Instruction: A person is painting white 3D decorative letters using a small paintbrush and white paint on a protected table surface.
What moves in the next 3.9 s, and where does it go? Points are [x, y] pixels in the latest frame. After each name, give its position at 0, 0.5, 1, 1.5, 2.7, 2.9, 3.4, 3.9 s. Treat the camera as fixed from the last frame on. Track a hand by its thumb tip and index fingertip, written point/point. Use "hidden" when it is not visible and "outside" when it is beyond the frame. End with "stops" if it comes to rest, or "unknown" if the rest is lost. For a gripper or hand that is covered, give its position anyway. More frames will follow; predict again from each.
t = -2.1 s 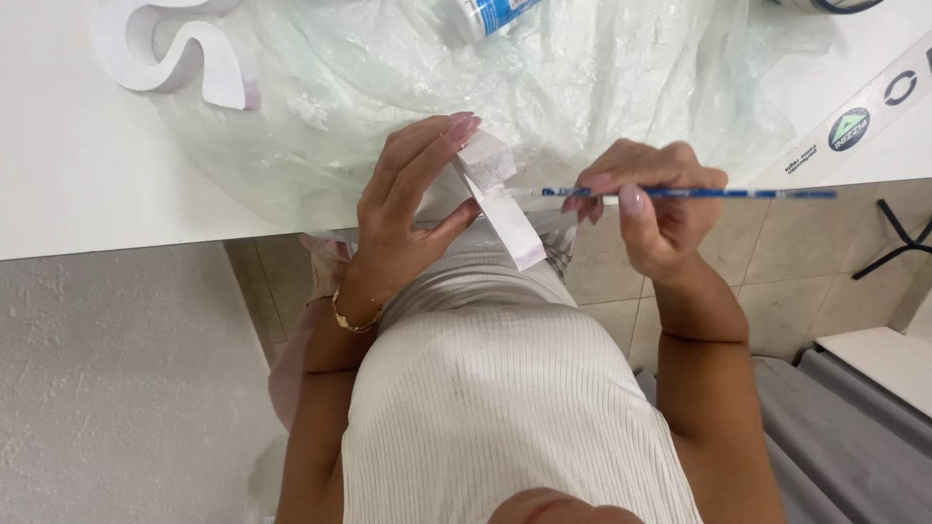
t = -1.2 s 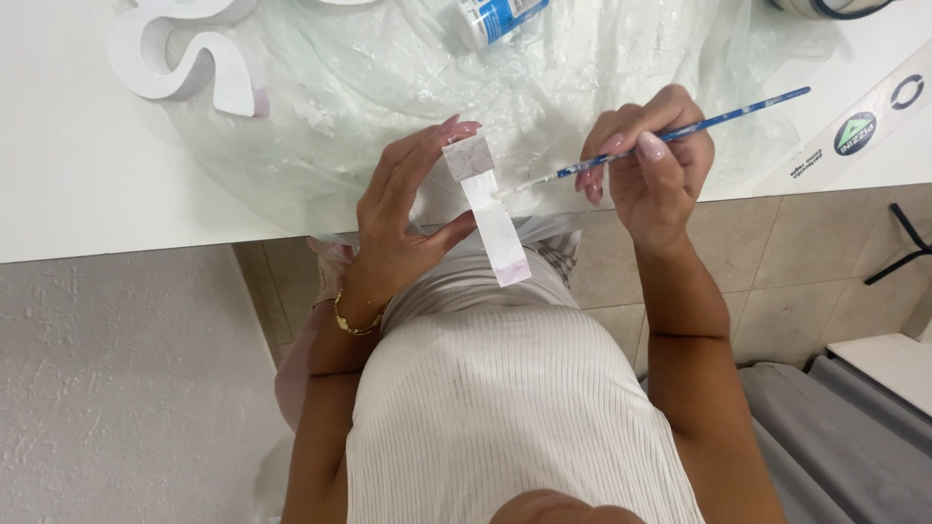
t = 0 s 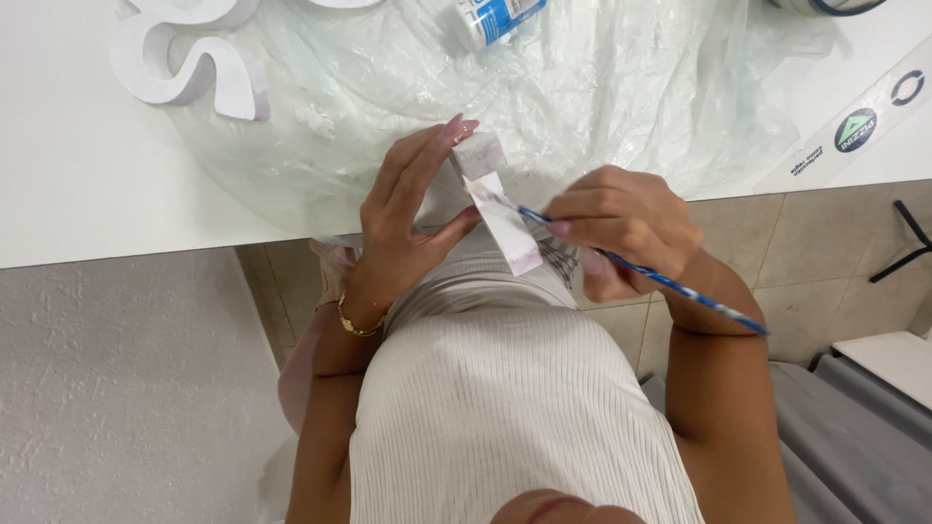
white 3D letter with pink patches: [494, 202] [492, 202] [499, 205] [472, 181] [510, 116] [501, 121] [497, 117] [499, 125]
paint-stained blue paintbrush: [619, 259] [640, 235] [681, 215] [684, 251] hidden hidden hidden hidden
left hand: [494, 194]/[452, 135] [490, 192]/[451, 133] [489, 188]/[466, 143] [467, 172]/[473, 165] [543, 161]/[465, 56] [547, 154]/[481, 72] stops
right hand: [586, 231]/[563, 232] [595, 220]/[578, 214] [632, 203]/[609, 216] [612, 240]/[591, 227] unknown

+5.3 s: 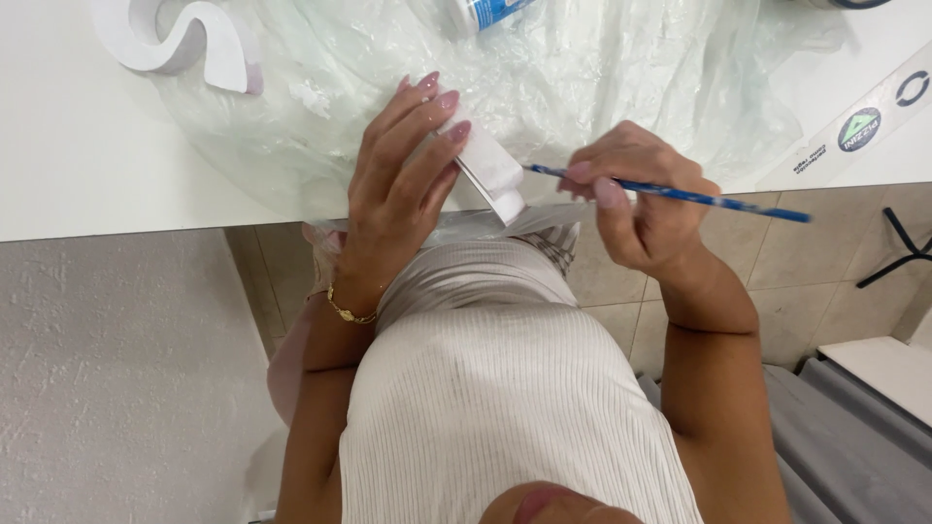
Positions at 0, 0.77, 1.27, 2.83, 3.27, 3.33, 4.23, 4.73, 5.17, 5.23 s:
white 3D letter with pink patches: [478, 163] [487, 153] [485, 148] [506, 98] [495, 106] [495, 109] [468, 119] [477, 129] stops
paint-stained blue paintbrush: [655, 191] [630, 257] [641, 235] hidden hidden hidden [733, 107] [749, 135] [710, 218] [709, 221]
left hand: [464, 136]/[461, 126] [477, 126]/[472, 118] [470, 124]/[466, 115] [531, 99]/[464, 20] [514, 118]/[472, 34] [512, 119]/[471, 33] [434, 102]/[440, 93] [442, 109]/[438, 91] [450, 104]/[452, 98] [450, 102]/[452, 98]
right hand: [609, 171]/[583, 166] [591, 229]/[572, 225] [600, 204]/[584, 200] unknown

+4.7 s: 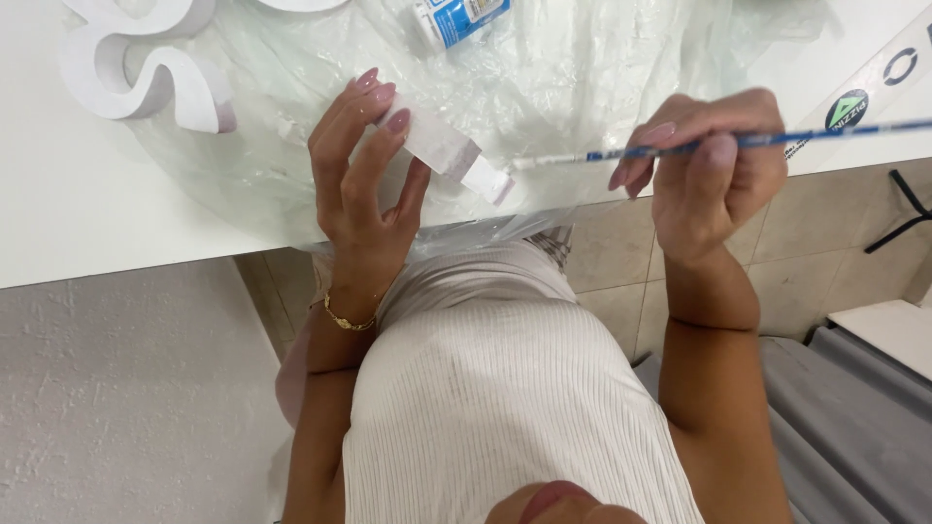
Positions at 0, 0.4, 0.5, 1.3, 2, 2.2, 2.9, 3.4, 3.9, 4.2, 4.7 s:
paint-stained blue paintbrush: [714, 144] [678, 230] [676, 234] [661, 232] [641, 250] [659, 266] [631, 263] [637, 253] [650, 251] [664, 259] [652, 278]
left hand: [412, 132]/[401, 122] [420, 127]/[417, 127] [419, 125]/[417, 126] [429, 127]/[425, 128] [420, 133]/[412, 121] [414, 134]/[397, 117] [419, 135]/[353, 107] [423, 138]/[357, 110] [422, 138]/[360, 113] [422, 138]/[366, 116] [422, 136]/[372, 117]
right hand: [714, 140]/[647, 141] [637, 215]/[597, 199] [622, 210]/[588, 199] [606, 213]/[573, 197] [621, 247]/[578, 224] [649, 256]/[615, 233] [618, 253]/[592, 237] [630, 240]/[599, 228] [639, 234]/[608, 224] [635, 225]/[605, 223] [622, 250]/[593, 245]

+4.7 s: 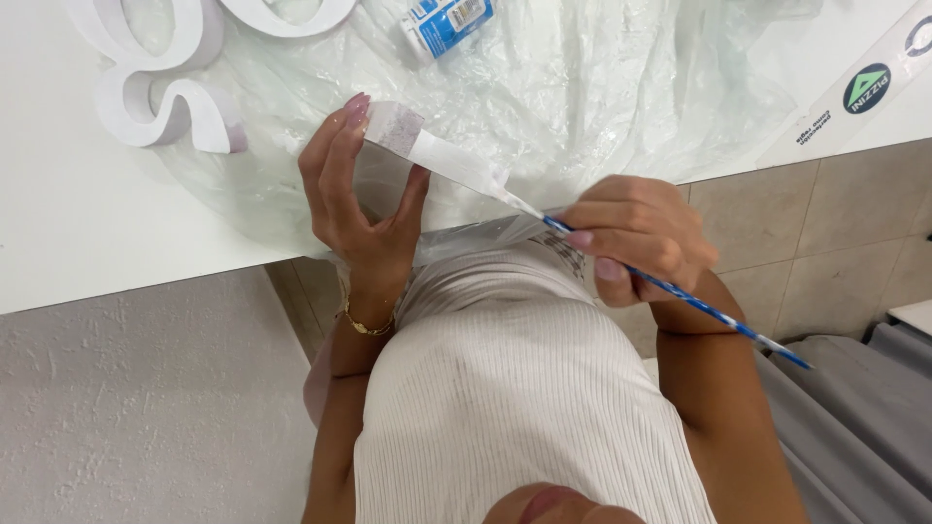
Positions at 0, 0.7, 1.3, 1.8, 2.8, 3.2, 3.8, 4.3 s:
white 3D letter with pink patches: [434, 151] [429, 160] [422, 162] [421, 161] [435, 165] [433, 164] [426, 159] [452, 175]
paint-stained blue paintbrush: [644, 275] [719, 206] [708, 156] [710, 149] [694, 97] [637, 80] [678, 182] [639, 149]
left hand: [411, 147]/[356, 133] [405, 152]/[344, 135] [407, 156]/[344, 142] [407, 156]/[354, 147] [410, 145]/[393, 149] [408, 145]/[396, 151] [447, 182]/[368, 121] [477, 220]/[413, 134]
right hand: [611, 248]/[584, 244] [656, 203]/[620, 218] [641, 162]/[609, 171] [625, 159]/[592, 182] [569, 118]/[556, 126] [549, 105]/[535, 127] [656, 171]/[616, 167] [600, 155]/[579, 145]

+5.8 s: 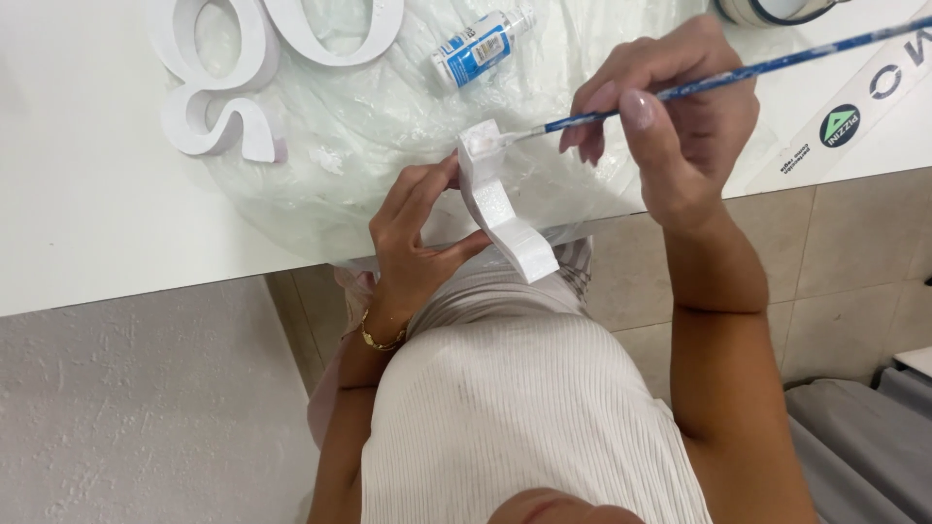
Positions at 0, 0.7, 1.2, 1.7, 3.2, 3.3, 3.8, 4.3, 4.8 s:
paint-stained blue paintbrush: [699, 86] [640, 64] [679, 73] [702, 115] [632, 254] [658, 270] [656, 267] [651, 252] [628, 257]
left hand: [504, 225]/[453, 160] [482, 198]/[451, 163] [482, 198]/[451, 163] [485, 202]/[444, 160] [492, 214]/[442, 153] [492, 215]/[442, 153] [494, 213]/[445, 152] stops
right hand: [643, 77]/[609, 94] [637, 42]/[610, 67] [653, 61]/[630, 81] [664, 112]/[633, 115] [561, 242]/[543, 214] [567, 252]/[552, 226] [577, 244]/[560, 219] [582, 230]/[566, 207] [549, 223]/[558, 210]

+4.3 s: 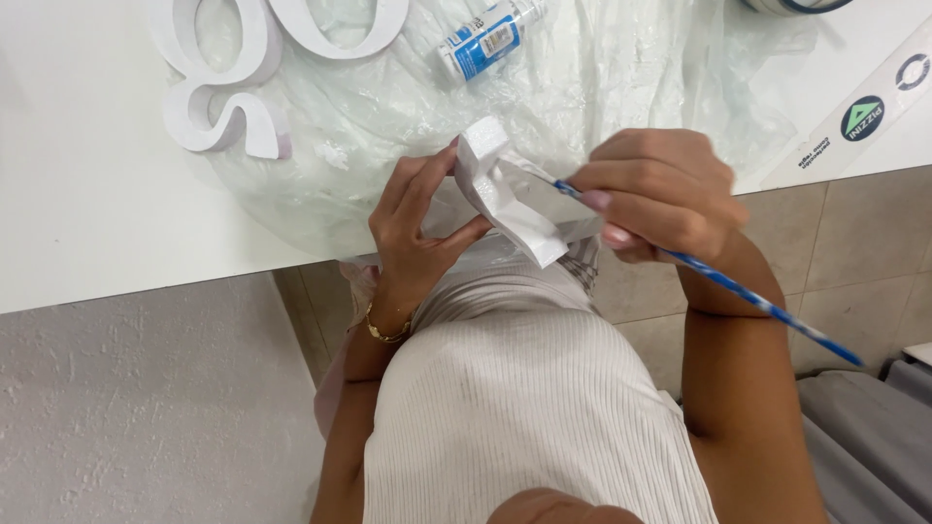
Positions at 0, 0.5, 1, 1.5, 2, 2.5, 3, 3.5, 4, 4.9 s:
white 3D letter with pink patches: [499, 196] [500, 193] [498, 191] [502, 190] [501, 196] [514, 216] [529, 192] stops
paint-stained blue paintbrush: [670, 252] [646, 257] [636, 280] [687, 290] [710, 253] [721, 201] [668, 271] [729, 269] [722, 248] [717, 285]
left hand: [502, 206]/[453, 145] [503, 202]/[453, 150] [504, 206]/[455, 150] [504, 204]/[457, 148] [503, 203]/[456, 156] [492, 187]/[477, 187] [497, 177]/[494, 171] [497, 184]/[491, 170] [494, 191]/[487, 171] [494, 182]/[487, 169]
right hand: [598, 228]/[582, 204] [564, 221]/[573, 207] [557, 236]/[561, 214] [565, 242]/[567, 219] [618, 219]/[597, 196] [673, 191]/[648, 197] [588, 243]/[580, 234] [642, 230]/[618, 240] [635, 216]/[617, 230] [643, 252]/[618, 249]

